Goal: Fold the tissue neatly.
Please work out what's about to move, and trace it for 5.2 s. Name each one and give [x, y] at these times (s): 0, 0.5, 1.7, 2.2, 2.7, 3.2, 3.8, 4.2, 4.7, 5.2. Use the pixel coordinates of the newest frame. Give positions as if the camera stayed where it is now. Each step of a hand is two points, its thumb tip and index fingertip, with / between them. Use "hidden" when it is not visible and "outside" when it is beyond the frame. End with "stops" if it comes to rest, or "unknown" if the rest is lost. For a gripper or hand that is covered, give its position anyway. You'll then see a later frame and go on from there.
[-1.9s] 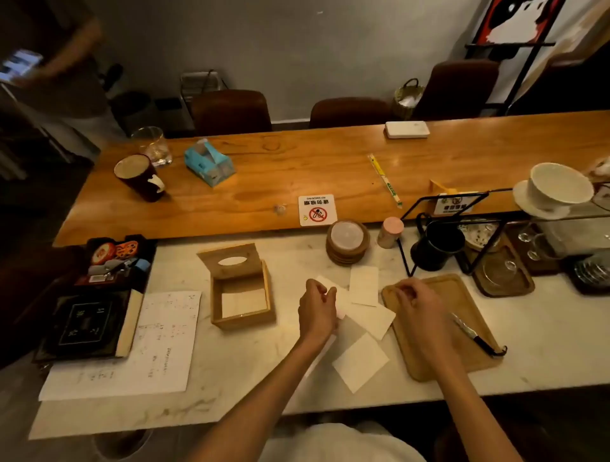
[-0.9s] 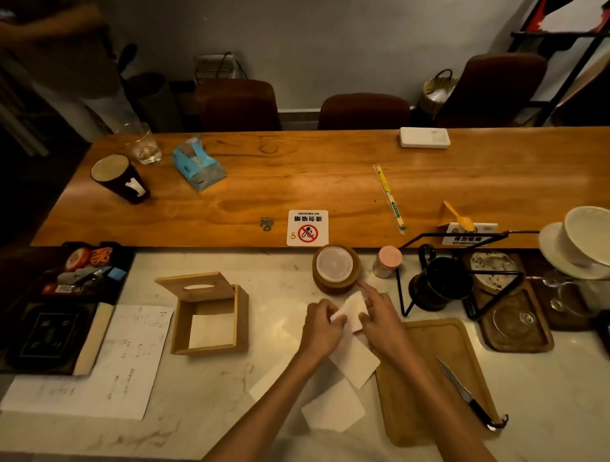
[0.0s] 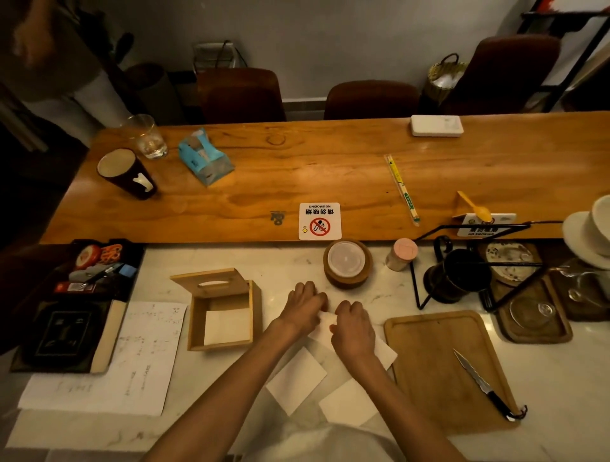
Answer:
thin bunch of white tissues: [325, 330] [296, 372] [363, 338] [365, 332] [351, 396] [340, 361] [328, 357] [328, 349] [328, 345] [332, 343]
left hand: [314, 314]/[323, 302] [287, 378]/[281, 366] [356, 340]/[357, 312] [358, 342]/[356, 321] [341, 410]/[327, 382] [324, 369]/[327, 359] [310, 364]/[317, 344] [311, 352]/[320, 339] [315, 355]/[321, 335] [314, 355]/[315, 328]
right hand: [332, 321]/[341, 309] [302, 361]/[295, 342] [370, 348]/[375, 326] [375, 338]/[374, 323] [358, 402]/[343, 369] [351, 364]/[349, 355] [342, 362]/[344, 323] [354, 349]/[344, 320] [353, 356]/[337, 316] [346, 352]/[352, 316]

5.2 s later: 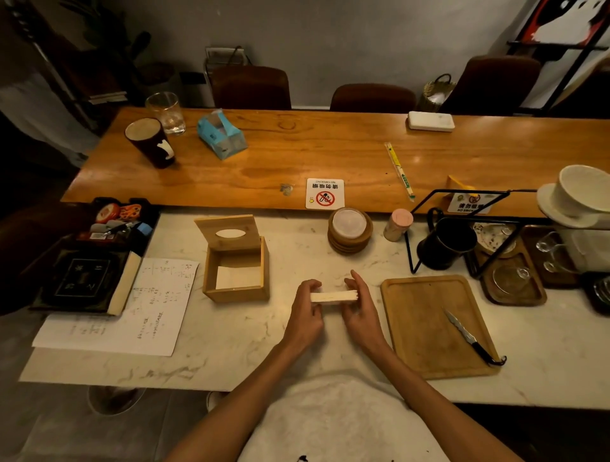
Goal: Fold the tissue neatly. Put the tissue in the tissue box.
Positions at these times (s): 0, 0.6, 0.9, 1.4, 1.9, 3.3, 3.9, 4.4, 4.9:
thin bunch of white tissues: [334, 297] [331, 305] [330, 302] [332, 302] [320, 291] [232, 263] [227, 279] [229, 280] [231, 282]
left hand: [317, 307]/[319, 283] [315, 314]/[312, 276] [314, 311]/[307, 274] [318, 309]/[313, 274] [311, 295]/[320, 285] [210, 267]/[219, 254] stops
right hand: [346, 304]/[353, 273] [340, 308]/[358, 272] [337, 304]/[356, 271] [337, 303]/[356, 270] [331, 295]/[322, 270] [244, 263]/[236, 247] [232, 283]/[229, 268] [235, 281]/[236, 273] [237, 283]/[233, 261]

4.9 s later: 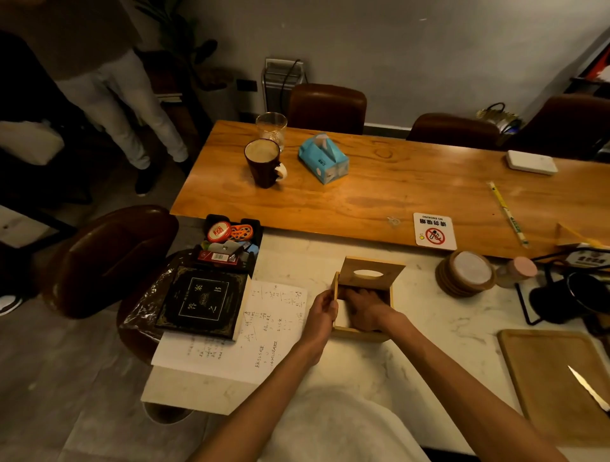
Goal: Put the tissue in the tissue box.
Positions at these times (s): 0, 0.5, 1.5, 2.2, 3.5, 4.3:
thin bunch of white tissues: [343, 314] [341, 316] hidden [357, 308] [360, 312] [364, 359]
wooden tissue box with hinged lid: [363, 307] [362, 307] [364, 302] [363, 301] [363, 302] [371, 362]
left hand: [334, 301]/[336, 290] [334, 301]/[335, 289] [334, 302]/[330, 292] [333, 301]/[334, 292] [342, 311]/[345, 297] [342, 342]/[336, 318]
right hand: [353, 317]/[342, 291] [344, 309]/[335, 292] [338, 311]/[339, 295] [343, 337]/[335, 321] [374, 318]/[373, 303] [409, 352]/[396, 333]

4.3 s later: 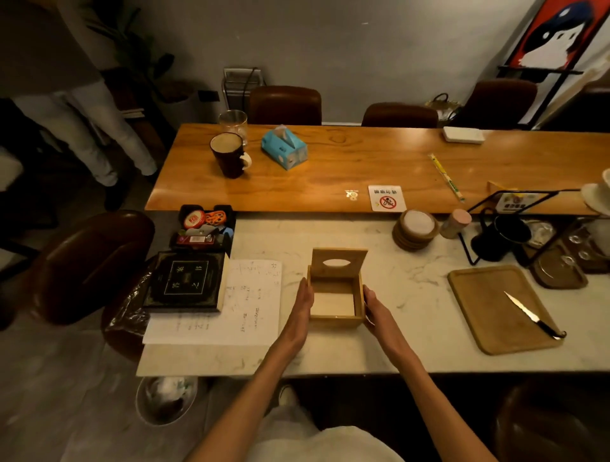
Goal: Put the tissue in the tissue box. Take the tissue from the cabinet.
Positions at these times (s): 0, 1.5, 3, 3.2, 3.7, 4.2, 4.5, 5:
white cabinet door: hidden [282, 420] outside outside [178, 455] [170, 459] [176, 455] outside
thick stack of white tissues: hidden hidden [244, 384] [244, 384] [235, 344] [242, 340] [249, 379] outside
left hand: [312, 289]/[308, 276] [315, 369]/[309, 348] outside [192, 439]/[169, 432] [192, 390]/[171, 402] [186, 391]/[165, 404] [187, 398]/[165, 405] outside
right hand: [369, 289]/[358, 279] [382, 364]/[373, 346] outside/[231, 461] [244, 396]/[239, 392] [236, 341]/[240, 333] [242, 341]/[241, 334] [248, 377]/[243, 369] outside/[234, 454]

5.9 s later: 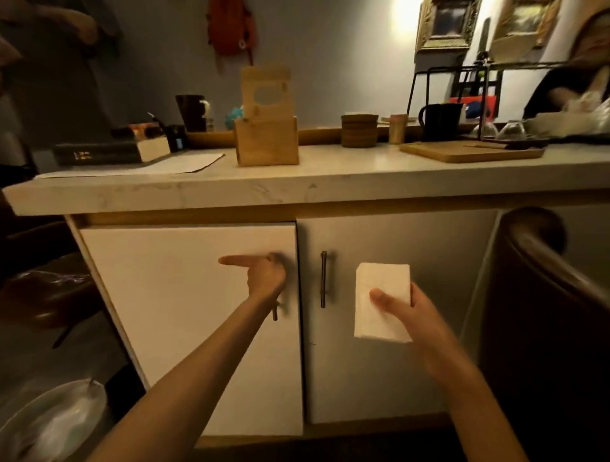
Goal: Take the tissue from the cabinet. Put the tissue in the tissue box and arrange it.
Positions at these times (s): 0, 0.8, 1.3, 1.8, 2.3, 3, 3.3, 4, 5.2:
white cabinet door: [205, 324] [200, 312] [200, 312] [200, 312] [200, 312] hidden hidden hidden hidden
thick stack of white tissues: [382, 302] [303, 310] [193, 255] outside [360, 46] [370, 130] [369, 131] [373, 133] [378, 119]
left hand: [269, 255]/[245, 263] [249, 287]/[249, 271] [188, 261]/[191, 258] [191, 5]/[205, 40] [351, 63]/[344, 77] [359, 155]/[349, 143] [360, 157]/[347, 148] [361, 155]/[359, 152] [281, 68]/[290, 66]
right hand: [375, 291]/[383, 277] [301, 300]/[304, 286] [205, 265]/[210, 262] outside/[239, 47] [372, 52]/[376, 70] [389, 150]/[394, 144] [379, 147]/[393, 141] [382, 153]/[377, 139] [385, 122]/[369, 141]

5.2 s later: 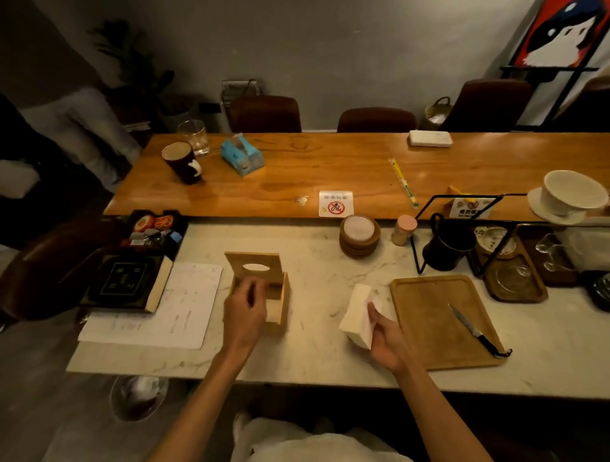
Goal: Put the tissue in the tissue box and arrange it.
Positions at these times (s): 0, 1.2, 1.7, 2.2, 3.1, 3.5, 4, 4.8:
thick stack of white tissues: [358, 316] [256, 312] [250, 312] [239, 311] [235, 309] [258, 310] stops
left hand: [263, 283]/[271, 284] [228, 299]/[239, 275] [227, 302]/[238, 276] [229, 299]/[237, 284] [224, 300]/[224, 287] [237, 314]/[243, 299] [238, 323]/[240, 305] [239, 323]/[240, 306]
right hand: [368, 306]/[352, 307] [258, 301]/[249, 289] [243, 301]/[247, 305] [238, 312]/[249, 287] [239, 311]/[240, 292] [274, 317]/[278, 301] [279, 322]/[281, 308] [278, 318]/[278, 302]

